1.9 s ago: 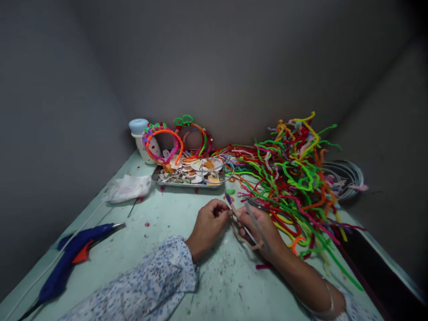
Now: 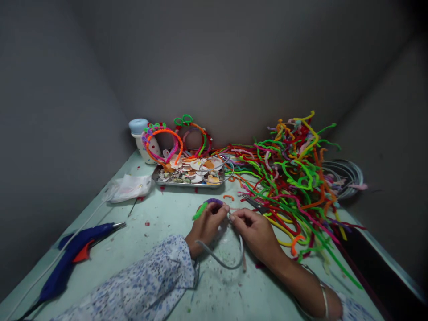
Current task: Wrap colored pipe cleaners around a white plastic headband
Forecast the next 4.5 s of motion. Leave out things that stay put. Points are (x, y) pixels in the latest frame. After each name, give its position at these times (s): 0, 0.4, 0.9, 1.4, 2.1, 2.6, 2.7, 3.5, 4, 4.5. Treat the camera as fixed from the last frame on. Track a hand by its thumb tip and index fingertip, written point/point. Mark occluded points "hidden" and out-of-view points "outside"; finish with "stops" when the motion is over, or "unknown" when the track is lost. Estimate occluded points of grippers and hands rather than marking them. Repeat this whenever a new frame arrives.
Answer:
white headband with green and purple wrapping: (241, 241) (242, 240) (240, 239) (232, 233) (237, 234) (242, 240) stops
pale pink pipe cleaner: (244, 253) (244, 253) (244, 251) (247, 240) (254, 240) (252, 247) (256, 244) (258, 251) (251, 255) (246, 259)
left hand: (229, 206)/(229, 214) (229, 205)/(230, 211) (229, 206)/(228, 211) (226, 204)/(226, 209) (232, 207)/(231, 211) (228, 206)/(229, 203) (227, 204)/(228, 205) (232, 207)/(232, 212) stops
right hand: (232, 216)/(230, 220) (233, 214)/(230, 217) (231, 216)/(228, 217) (240, 207)/(237, 204) (239, 212)/(237, 211) (238, 217)/(238, 213) (239, 215)/(238, 213) (238, 218)/(235, 219) (235, 214)/(233, 218) (232, 212)/(232, 219)

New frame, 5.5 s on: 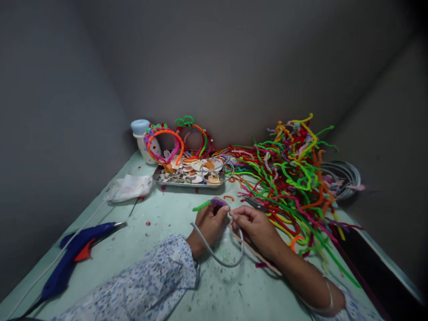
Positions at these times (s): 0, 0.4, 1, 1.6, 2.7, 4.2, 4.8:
white headband with green and purple wrapping: (241, 241) (244, 243) (238, 234) (237, 233) (245, 236) (241, 234) (242, 227)
pale pink pipe cleaner: (254, 253) (256, 254) (239, 231) (246, 236) (237, 248) (230, 248) (229, 248)
left hand: (228, 206)/(230, 213) (229, 208)/(229, 214) (232, 207)/(231, 206) (232, 210)/(229, 202) (236, 209)/(235, 207) (233, 210)/(232, 212) (235, 210)/(233, 213)
right hand: (232, 215)/(230, 218) (234, 218)/(232, 220) (234, 213)/(236, 221) (237, 209)/(236, 215) (240, 211)/(238, 216) (235, 212)/(236, 220) (235, 213)/(235, 220)

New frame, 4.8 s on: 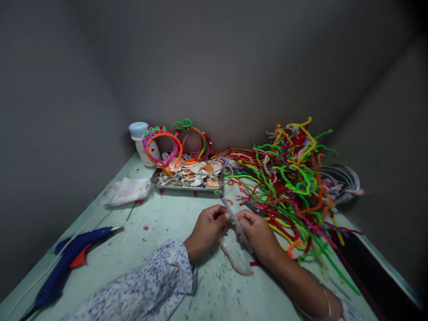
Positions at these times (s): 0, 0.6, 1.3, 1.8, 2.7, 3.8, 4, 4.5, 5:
white headband with green and purple wrapping: (241, 232) (250, 231) (253, 235) (242, 247) (234, 245) (236, 245) (238, 244) (235, 244) (229, 232)
pale pink pipe cleaner: (227, 254) (224, 252) (231, 244) (233, 246) (228, 225) (232, 217) (233, 216) (232, 217) (236, 208)
left hand: (234, 215)/(232, 217) (235, 215)/(236, 217) (227, 207)/(225, 203) (232, 213)/(232, 215) (229, 210)/(228, 216) (230, 210)/(230, 216) (231, 211)/(232, 216) (230, 210)/(229, 214) (226, 206)/(227, 210)
right hand: (234, 218)/(234, 225) (235, 216)/(237, 224) (237, 212)/(239, 220) (234, 218)/(234, 223) (231, 223)/(227, 223) (232, 222)/(229, 224) (233, 221)/(230, 224) (231, 223)/(228, 226) (240, 216)/(238, 215)

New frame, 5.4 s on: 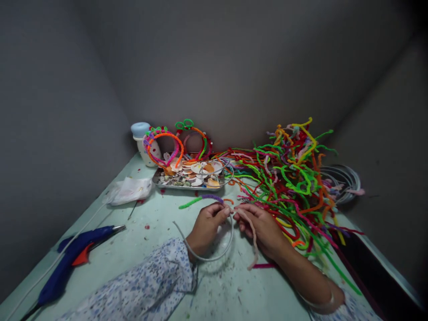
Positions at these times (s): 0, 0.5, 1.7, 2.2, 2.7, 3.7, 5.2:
white headband with green and purple wrapping: (232, 232) (239, 241) (243, 244) (243, 245) (240, 247) (240, 245) (243, 253)
pale pink pipe cleaner: (253, 232) (256, 241) (267, 239) (263, 240) (244, 252) (246, 251) (240, 248)
right hand: (238, 210)/(234, 210) (234, 219)/(232, 219) unknown

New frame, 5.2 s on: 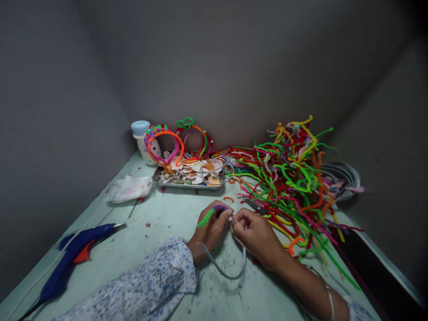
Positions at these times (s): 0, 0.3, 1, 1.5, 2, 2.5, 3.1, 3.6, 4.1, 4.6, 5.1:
white headband with green and purple wrapping: (244, 249) (243, 241) (243, 240) (241, 233) (246, 233) (245, 231) (244, 231) (237, 227) (238, 235) (238, 239) (237, 241)
pale pink pipe cleaner: (241, 244) (251, 246) (233, 242) (227, 244) (249, 255) (248, 258) (246, 258) (245, 252) (245, 255) (249, 253) (249, 253)
left hand: (231, 210)/(232, 215) (228, 206)/(231, 212) (229, 206)/(232, 210) (228, 201)/(230, 205) (229, 205)/(232, 210) (230, 205)/(231, 210) (230, 205)/(230, 212) (229, 202)/(230, 208) (236, 209)/(236, 216) (235, 212)/(235, 218) (234, 213)/(233, 218)
right hand: (233, 223)/(236, 227) (234, 220)/(231, 214) (236, 212)/(232, 213) (232, 220)/(229, 212) (232, 218)/(232, 212) (236, 219)/(231, 214) (237, 221)/(230, 216) (238, 216)/(233, 210) (236, 218)/(237, 226) (237, 222)/(241, 230) (235, 222)/(238, 228)

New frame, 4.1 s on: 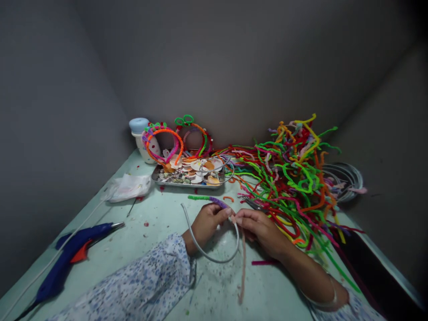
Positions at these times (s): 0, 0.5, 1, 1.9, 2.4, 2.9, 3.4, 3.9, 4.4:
white headband with green and purple wrapping: (237, 236) (237, 240) (236, 242) (236, 247) (236, 242) (237, 238) (238, 240) (237, 242) (235, 239)
pale pink pipe cleaner: (244, 257) (248, 254) (248, 255) (250, 260) (246, 250) (252, 249) (250, 252) (238, 255) (241, 258)

